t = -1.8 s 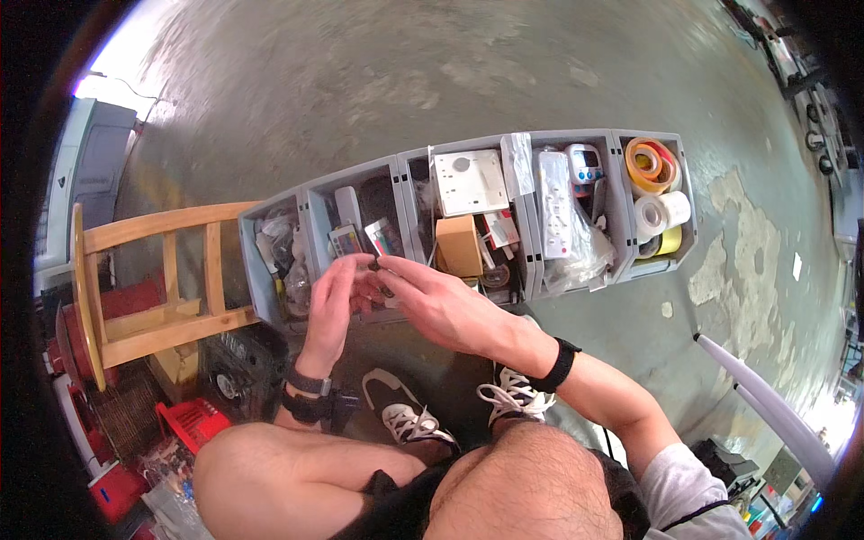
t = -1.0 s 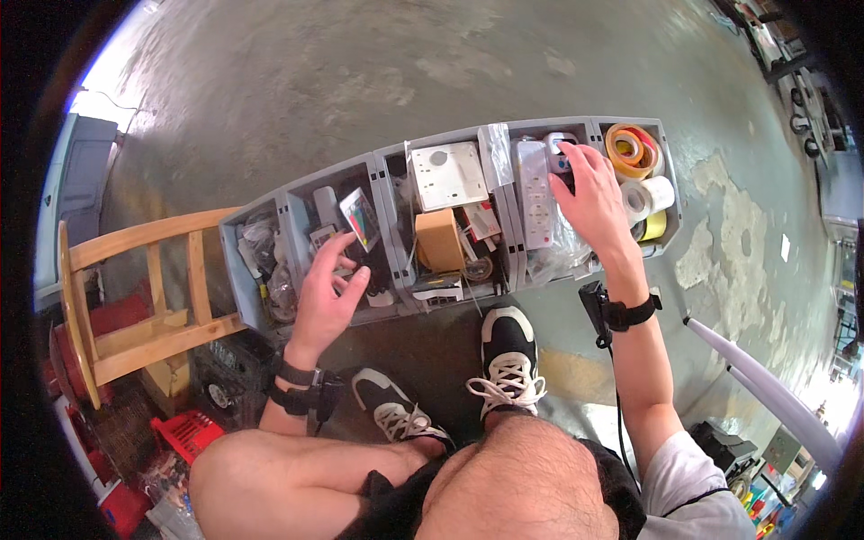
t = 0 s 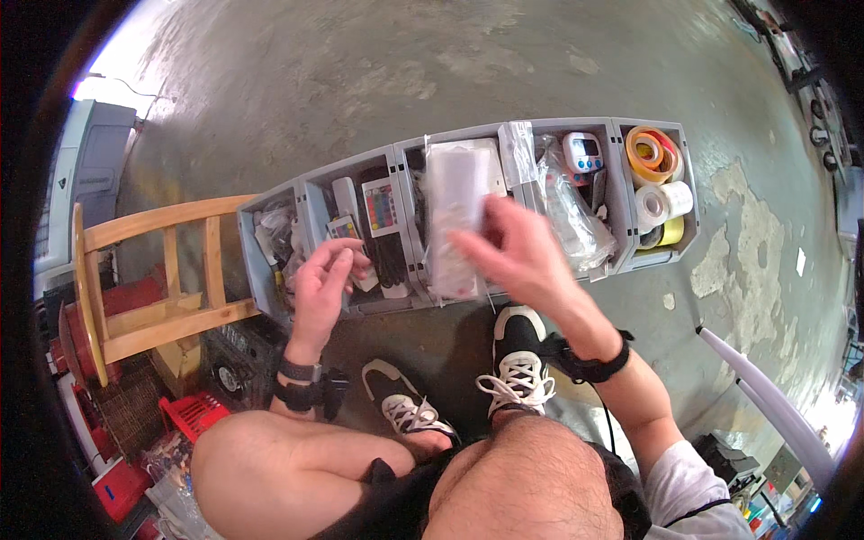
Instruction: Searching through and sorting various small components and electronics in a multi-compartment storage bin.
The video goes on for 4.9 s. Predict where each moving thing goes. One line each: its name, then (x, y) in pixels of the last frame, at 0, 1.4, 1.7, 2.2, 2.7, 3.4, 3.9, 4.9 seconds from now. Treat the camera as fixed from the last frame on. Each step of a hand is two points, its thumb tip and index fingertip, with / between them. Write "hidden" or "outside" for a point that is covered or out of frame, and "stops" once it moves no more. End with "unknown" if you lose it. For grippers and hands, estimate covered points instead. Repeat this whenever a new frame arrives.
white wrapped power strip: (456, 220) (332, 224) (331, 224) (333, 219) hidden hidden hidden hidden
clear plastic bag with white device: (574, 220) (557, 210) (559, 215) (477, 208) (345, 227) (349, 229) (355, 229) (352, 218)
left hand: (346, 256)/(352, 243) (348, 280)/(344, 239) (344, 276)/(340, 238) (347, 267)/(337, 229) (345, 270)/(317, 224) (339, 267)/(319, 210) (349, 271)/(336, 213) (346, 269)/(346, 222)
right hand: (480, 203)/(502, 191) (534, 236)/(559, 217) (557, 221)/(568, 219) (510, 193)/(520, 194) (445, 205)/(450, 201) (579, 222)/(580, 211) (550, 262)/(570, 219) (464, 206)/(482, 176)

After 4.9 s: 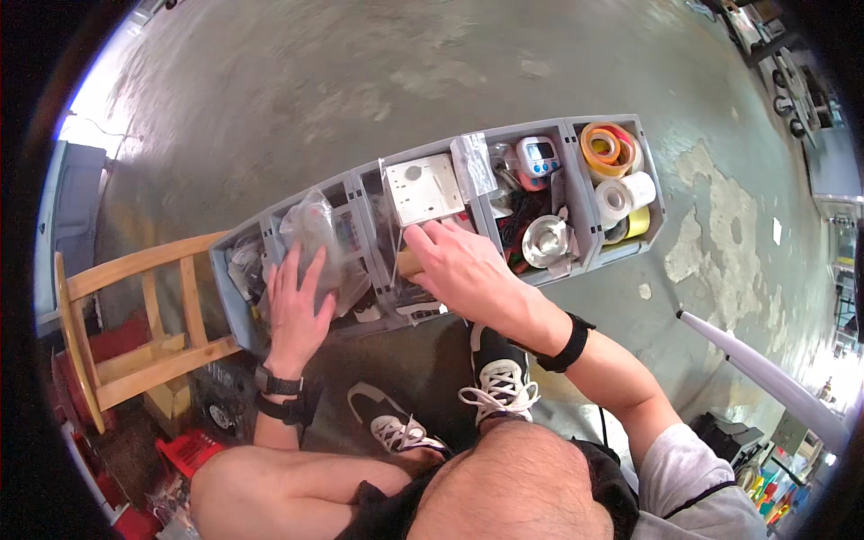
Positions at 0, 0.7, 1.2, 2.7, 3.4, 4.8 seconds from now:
plain brown cardboard box: (413, 259) (504, 198) hidden (500, 187) stops
small clear plastic packet: (473, 165) (473, 165) (468, 161) (545, 187) (557, 190) (557, 190)
right hand: (424, 223)/(440, 192) (511, 182)/(517, 163) (457, 168)/(460, 156) (509, 223)/(513, 199) (512, 224)/(510, 207) (434, 276)/(414, 246)

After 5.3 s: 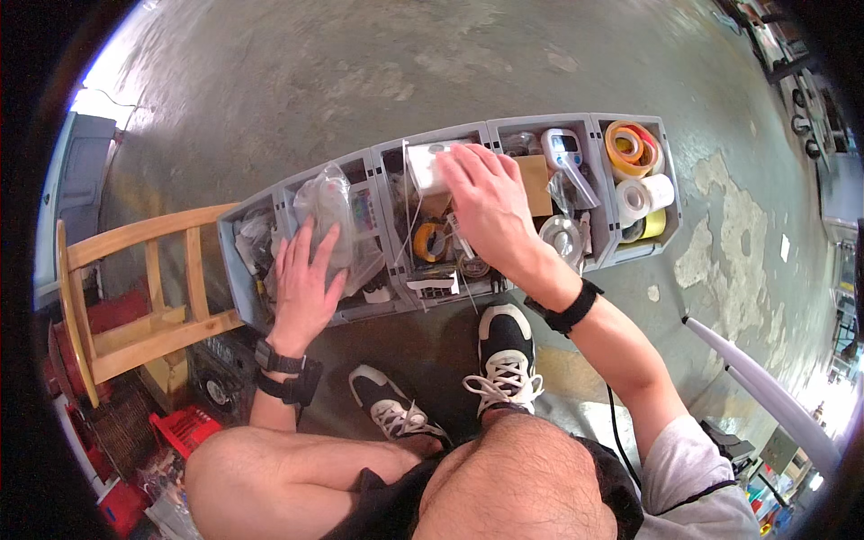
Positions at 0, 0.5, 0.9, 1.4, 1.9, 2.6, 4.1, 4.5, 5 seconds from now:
white square mounting plate: (435, 167) (578, 181) (551, 195) (558, 185) stops
brown cardboard box with printed mark: hidden (441, 181) (441, 181) (441, 181) (426, 191) (559, 181) (547, 213) (539, 214) (535, 214)
right hand: (438, 209)/(422, 175) (559, 256)/(551, 220) (536, 231)/(528, 191) (456, 209)/(445, 169) (421, 175)/(413, 139) (550, 216)/(547, 181) (544, 240)/(545, 210) (539, 240)/(540, 212) (536, 241)/(537, 214)

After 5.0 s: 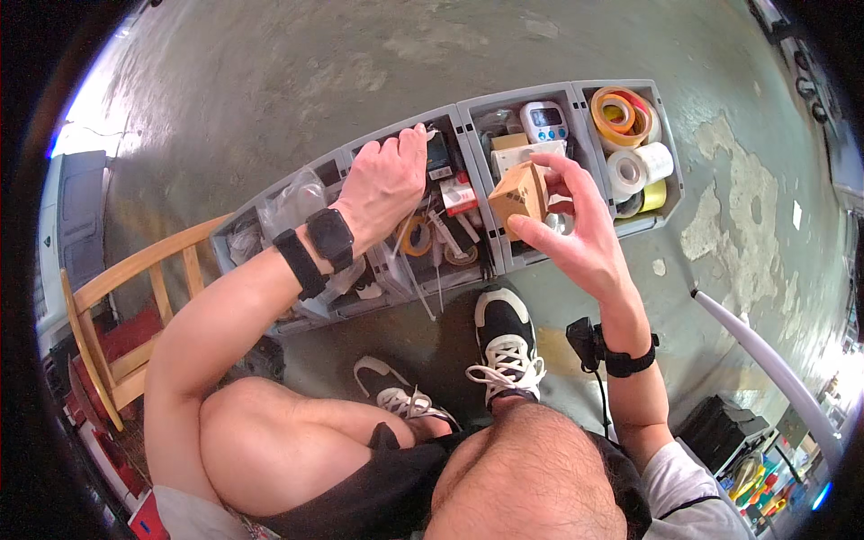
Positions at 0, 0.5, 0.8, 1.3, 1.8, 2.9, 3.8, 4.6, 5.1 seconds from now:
brown cardboard box with printed mark: (518, 197) (517, 199) (506, 201) (519, 211) (506, 215) (502, 214) (398, 197) stops
long white zip tie: (404, 259) (404, 259) (404, 259) (404, 259) (393, 227) (368, 274) (440, 240) (535, 216) (545, 215)
left hand: (393, 184)/(403, 134) (391, 173)/(396, 134) (396, 169)/(397, 140) (364, 195)/(362, 186) (406, 307)/(402, 303) (383, 336)/(393, 328) (406, 326)/(421, 318) (397, 300)/(393, 295) (377, 290)/(371, 282)
right hand: (524, 224)/(524, 196) (525, 226)/(524, 199) (517, 224)/(516, 198) (527, 235)/(526, 212) (517, 237)/(516, 215) (515, 230)/(513, 213) (455, 230)/(454, 215) (512, 233)/(508, 223) (522, 231)/(516, 224)

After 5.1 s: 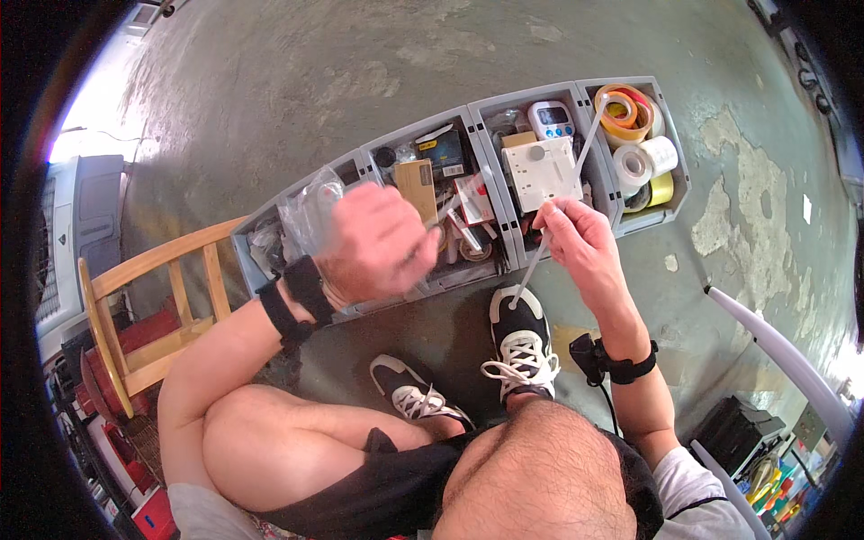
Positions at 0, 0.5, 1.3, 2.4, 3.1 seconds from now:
long white zip tie: (558, 207) (547, 209) (517, 220) (473, 238) (480, 235)
left hand: (396, 284)/(390, 275) (414, 287)/(417, 270) (432, 280)/(420, 276) (414, 271)/(410, 263) (414, 267)/(415, 259)
right hand: (537, 224)/(530, 219) (529, 226)/(522, 222) (493, 229)/(486, 229) (531, 218)/(520, 223) (527, 211)/(515, 219)

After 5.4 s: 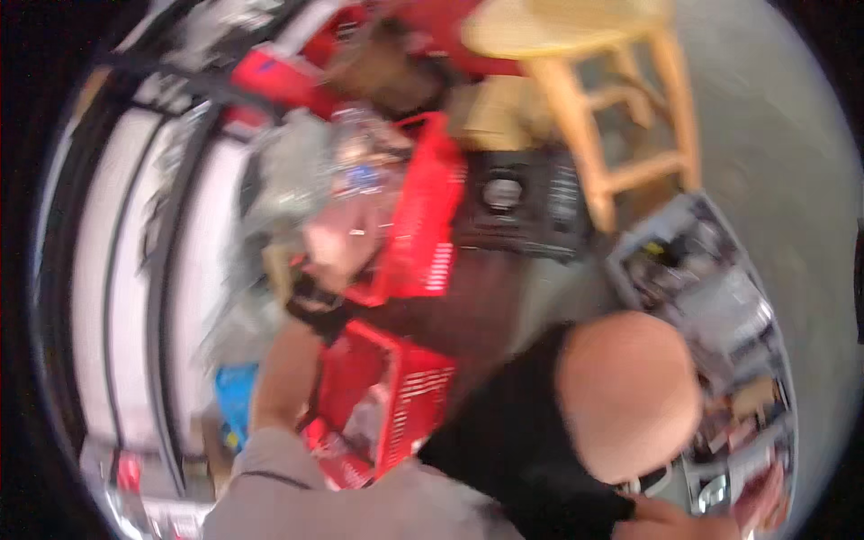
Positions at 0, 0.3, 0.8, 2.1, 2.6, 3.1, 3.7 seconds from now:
round metal disc: (713, 494) (713, 494) hidden (712, 488) (711, 485) (714, 528) (738, 418)
left hand: (350, 212)/(346, 216) (654, 181)/(681, 181) (710, 310)/(721, 305) (656, 359)/(659, 351) stops
right hand: (776, 464)/(772, 455) (753, 471)/(747, 463) (723, 475)/(724, 471) (698, 472)/(722, 480) (707, 470)/(723, 476) (713, 499)/(718, 502) (725, 440)/(735, 442)

